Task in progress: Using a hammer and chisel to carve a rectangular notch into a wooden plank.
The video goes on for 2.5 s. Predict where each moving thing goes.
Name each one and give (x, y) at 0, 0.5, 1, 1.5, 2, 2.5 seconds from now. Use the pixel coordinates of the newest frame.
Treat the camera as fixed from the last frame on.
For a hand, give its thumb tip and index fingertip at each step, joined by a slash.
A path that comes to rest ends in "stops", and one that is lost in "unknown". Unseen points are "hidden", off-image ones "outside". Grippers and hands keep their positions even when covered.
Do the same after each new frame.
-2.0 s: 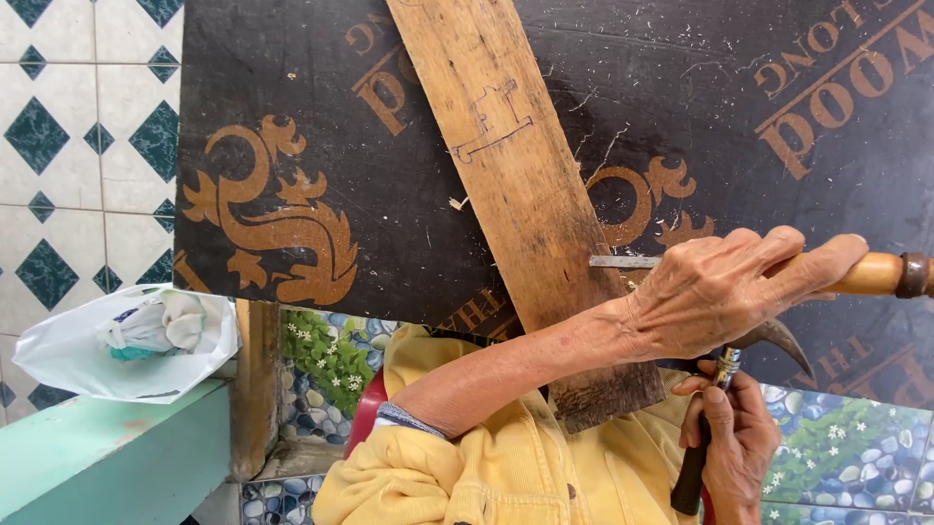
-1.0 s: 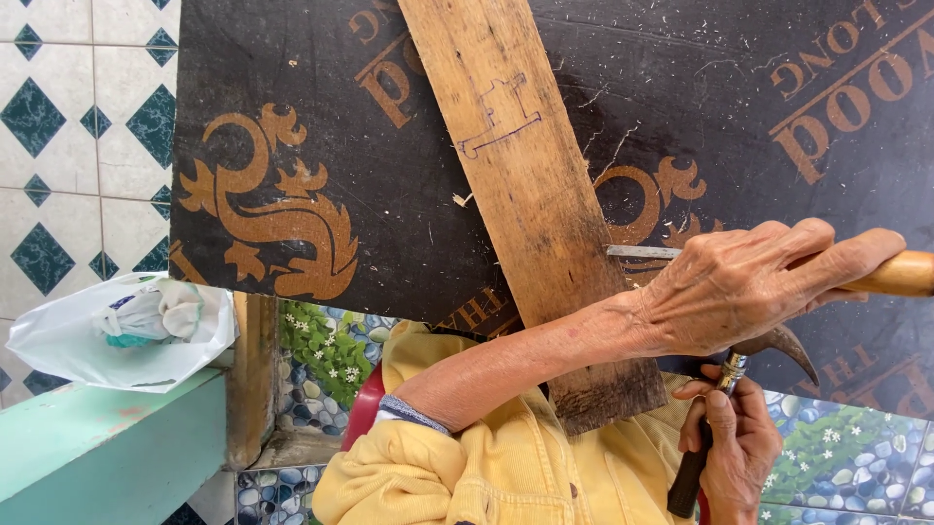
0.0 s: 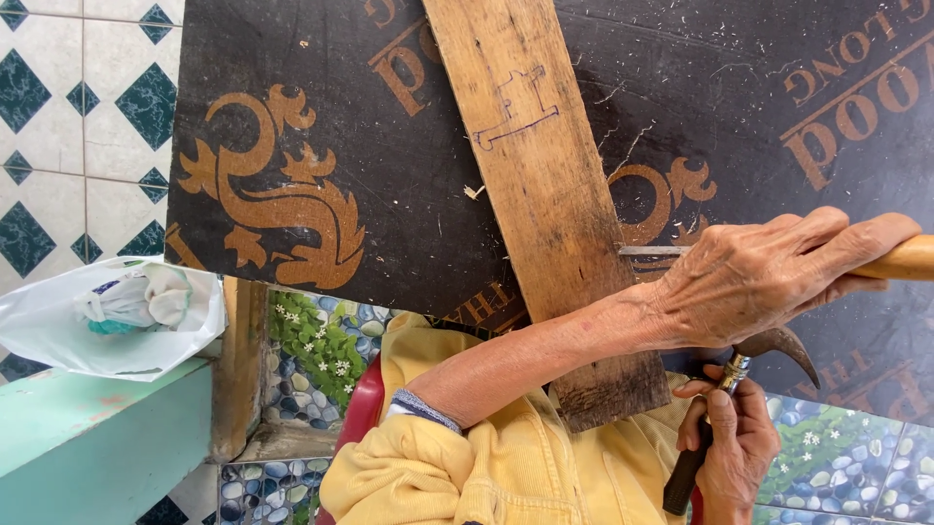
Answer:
wooden-handled chisel: (803, 255) (808, 259) (807, 257) (797, 284) (798, 298) (798, 300)
claw hammer with black grip: (719, 405) (723, 406) (894, 448) (926, 462) (930, 465) (921, 462)
left hand: (878, 265)/(897, 229) (870, 275)/(897, 231) (878, 273)/(877, 233) (865, 295)/(874, 265) (853, 292)/(883, 283) (872, 325)/(886, 291)
right hand: (722, 390)/(711, 373) (726, 391)/(712, 373) outside outside outside outside

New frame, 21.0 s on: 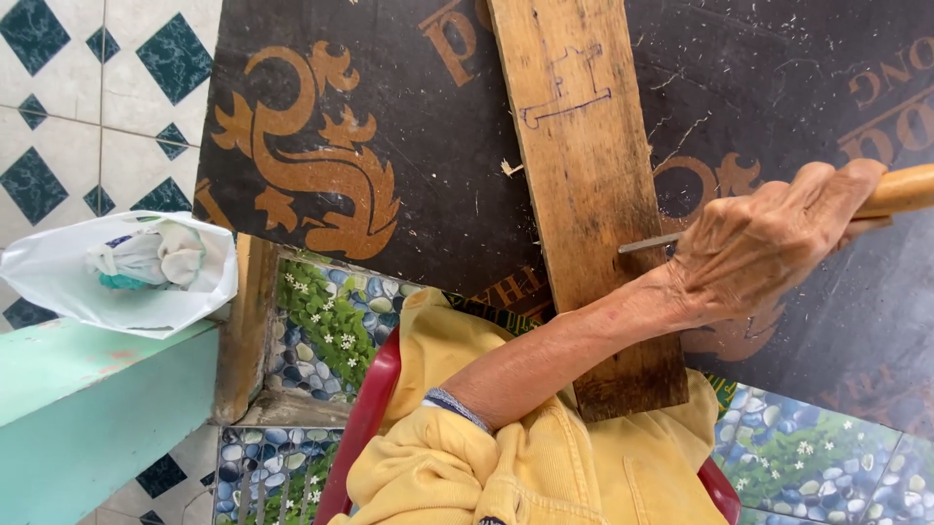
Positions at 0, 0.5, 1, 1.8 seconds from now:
wooden-handled chisel: (795, 213) (780, 217) (811, 282) (837, 285)
claw hammer with black grip: hidden hidden outside (901, 409)
left hand: (858, 200)/(859, 171) (856, 214)/(845, 179) (862, 257)/(889, 270) (886, 270)/(921, 269)

